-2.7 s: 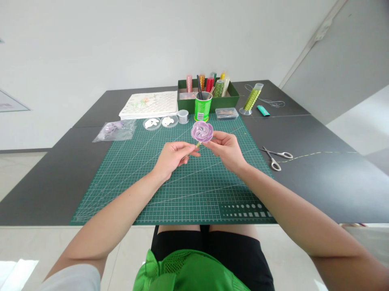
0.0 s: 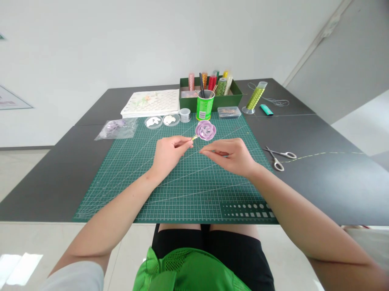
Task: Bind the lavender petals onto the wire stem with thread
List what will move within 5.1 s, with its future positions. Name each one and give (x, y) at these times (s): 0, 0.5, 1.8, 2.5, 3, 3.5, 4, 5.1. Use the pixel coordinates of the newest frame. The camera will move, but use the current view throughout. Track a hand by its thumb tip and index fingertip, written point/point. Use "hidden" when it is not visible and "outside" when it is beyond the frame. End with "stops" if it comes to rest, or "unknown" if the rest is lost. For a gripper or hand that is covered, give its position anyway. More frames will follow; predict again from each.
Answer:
lavender flower on wire stem: (205, 131) (226, 174) (210, 135) (192, 124) (217, 155) (224, 175) (224, 166) (202, 129)
left hand: (193, 143)/(194, 141) (206, 170)/(209, 172) (197, 147)/(197, 147) (182, 138)/(183, 138) (200, 163)/(201, 165) (204, 171)/(206, 174) (205, 167)/(205, 170) (196, 144)/(196, 140)
right hand: (203, 153)/(199, 156) (210, 140)/(206, 141) (205, 147)/(208, 151) (204, 159)/(200, 163) (210, 143)/(204, 144) (209, 143)/(204, 144) (207, 144)/(203, 145) (210, 135)/(205, 127)

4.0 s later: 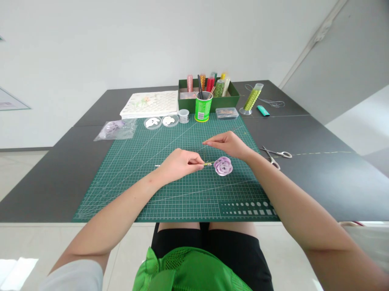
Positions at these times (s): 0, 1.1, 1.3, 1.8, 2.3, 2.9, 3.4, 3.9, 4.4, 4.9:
lavender flower on wire stem: (222, 166) (200, 129) (200, 128) (200, 131) (218, 166) (223, 161) (199, 126) (206, 135) (213, 143) (224, 164)
left hand: (204, 167)/(204, 169) (195, 144)/(195, 141) (194, 143)/(194, 140) (191, 144)/(192, 141) (201, 167)/(200, 169) (205, 163)/(205, 163) (188, 140)/(190, 137) (190, 144)/(193, 141) (197, 148)/(201, 147) (203, 166)/(209, 166)
right hand: (206, 144)/(202, 145) (208, 135)/(204, 127) (196, 148)/(188, 137) (200, 150)/(193, 155) (209, 144)/(200, 148) (204, 144)/(199, 146) (200, 149)/(193, 151) (206, 159)/(200, 163) (211, 164)/(212, 168) (226, 148)/(213, 153)

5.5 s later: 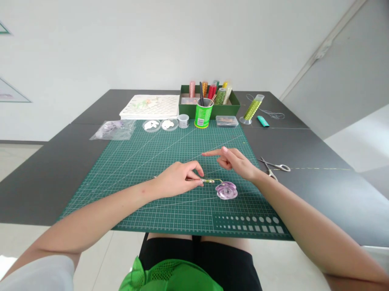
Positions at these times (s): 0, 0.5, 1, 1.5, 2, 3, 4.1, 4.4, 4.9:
lavender flower on wire stem: (226, 189) (214, 155) (204, 142) (205, 146) (194, 135) (228, 206) (198, 135) (195, 133) (204, 150)
left hand: (202, 184)/(202, 179) (196, 161)/(200, 158) (191, 154)/(194, 150) (189, 154)/(190, 152) (182, 146)/(183, 144) (205, 194)/(207, 197) (189, 150)/(190, 144) (187, 147)/(188, 144) (189, 156)/(191, 155)
right hand: (219, 147)/(202, 156) (205, 166)/(204, 171) (206, 169)/(203, 170) (205, 182)/(199, 181) (211, 184)/(208, 188) (212, 152)/(205, 151) (210, 164)/(205, 165) (207, 175)/(202, 175) (211, 179)/(196, 170)

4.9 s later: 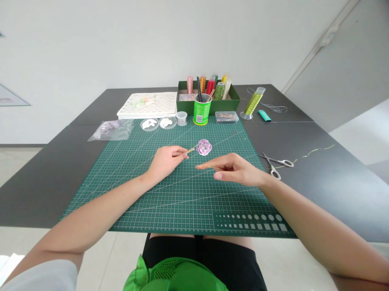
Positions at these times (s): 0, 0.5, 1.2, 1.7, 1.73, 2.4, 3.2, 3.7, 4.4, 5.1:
lavender flower on wire stem: (204, 147) (219, 178) (224, 184) (214, 153) (214, 153) (203, 141) (189, 127) (185, 123) (205, 144) (201, 139)
left hand: (188, 154)/(190, 153) (197, 175)/(200, 177) (201, 176)/(203, 177) (199, 166)/(202, 159) (199, 165)/(202, 158) (194, 156)/(196, 152) (185, 144)/(186, 141) (182, 141)/(183, 137) (195, 156)/(197, 152) (192, 152)/(192, 149)
right hand: (210, 178)/(195, 169) (222, 170)/(200, 153) (215, 152)/(200, 158) (212, 154)/(201, 158) (212, 154)/(201, 159) (241, 126)/(223, 142) (213, 148)/(215, 159) (302, 116)/(295, 120) (197, 163)/(186, 153) (206, 164)/(200, 164)

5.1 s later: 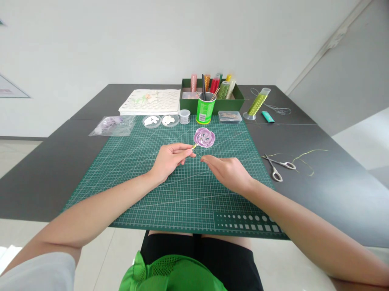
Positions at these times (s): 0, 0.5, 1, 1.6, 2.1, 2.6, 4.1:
lavender flower on wire stem: (204, 138) (214, 157) (224, 194) (231, 191) (205, 135) (207, 142) (227, 179)
left hand: (195, 151)/(195, 147) (197, 159)/(195, 161) (204, 183)/(205, 185) (208, 179)/(207, 180) (193, 147)/(191, 150) (194, 151)/(192, 153) (205, 173)/(204, 174)
right hand: (208, 163)/(202, 163) (215, 169)/(206, 171) (213, 163)/(209, 166) (208, 160)/(206, 166) (210, 163)/(205, 162) (216, 166)/(208, 166) (210, 161)/(211, 168)

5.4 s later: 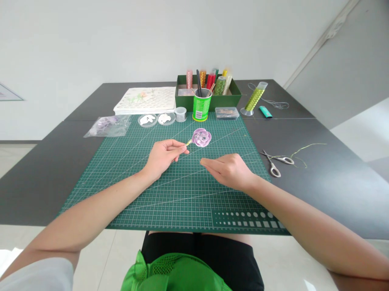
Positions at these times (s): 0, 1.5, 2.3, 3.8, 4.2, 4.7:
lavender flower on wire stem: (201, 137) (221, 194) (223, 189) (204, 144) (211, 169) (217, 182)
left hand: (190, 147)/(187, 149) (200, 187)/(201, 188) (202, 181)/(200, 181) (192, 153)/(192, 152) (196, 170)/(195, 171) (198, 180)/(197, 183)
right hand: (208, 163)/(207, 169) (204, 163)/(202, 164) (204, 161)/(204, 167) (209, 166)/(205, 169) (212, 165)/(207, 169) (210, 152)/(208, 159)

